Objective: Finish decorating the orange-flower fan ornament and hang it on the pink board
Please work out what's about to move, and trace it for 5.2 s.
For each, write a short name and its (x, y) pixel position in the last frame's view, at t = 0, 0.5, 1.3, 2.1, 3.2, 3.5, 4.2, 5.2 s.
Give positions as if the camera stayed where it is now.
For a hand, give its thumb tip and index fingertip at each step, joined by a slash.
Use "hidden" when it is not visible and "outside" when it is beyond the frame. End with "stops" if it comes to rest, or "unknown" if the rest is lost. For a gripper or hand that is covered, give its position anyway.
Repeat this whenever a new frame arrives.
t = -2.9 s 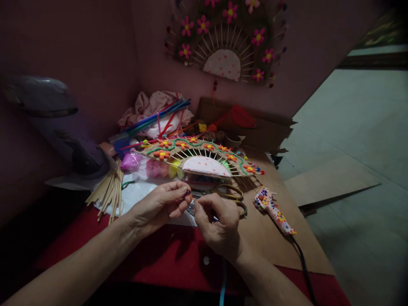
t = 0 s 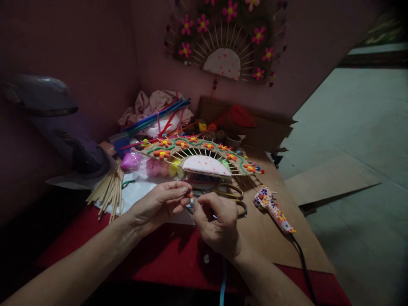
right hand: (198, 203)/(197, 210) (198, 203)/(197, 210) (197, 204)/(197, 210) (199, 200)/(197, 201) (195, 204)/(193, 208) (195, 204)/(193, 208) (196, 204)/(193, 207) (197, 200)/(196, 204)

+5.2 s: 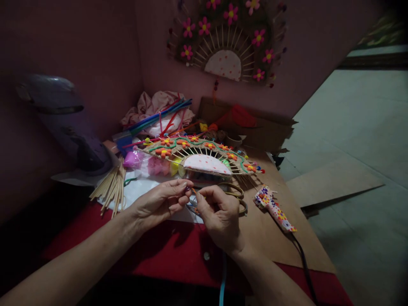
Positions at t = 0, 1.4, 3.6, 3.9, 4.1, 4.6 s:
thin orange yarn strand: (194, 190) (192, 194) hidden hidden (187, 221) (202, 187)
small purple bead: (187, 189) (187, 190) (190, 177) (196, 168) (192, 174) (196, 181)
left hand: (189, 190)/(192, 185) (186, 199)/(189, 180) (192, 183)/(195, 167) (196, 172)/(199, 157) (193, 177)/(197, 162) (195, 187)/(199, 171)

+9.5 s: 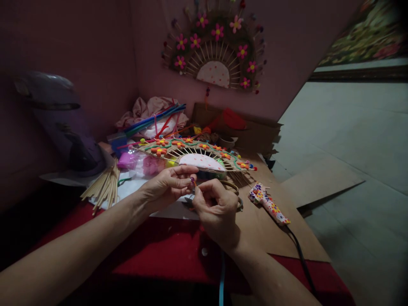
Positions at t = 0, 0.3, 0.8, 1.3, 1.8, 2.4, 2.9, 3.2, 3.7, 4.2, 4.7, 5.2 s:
right hand: (198, 192)/(199, 199) (198, 192)/(198, 198) (197, 192)/(197, 199) (196, 190)/(197, 198) (194, 190)/(196, 192) stops

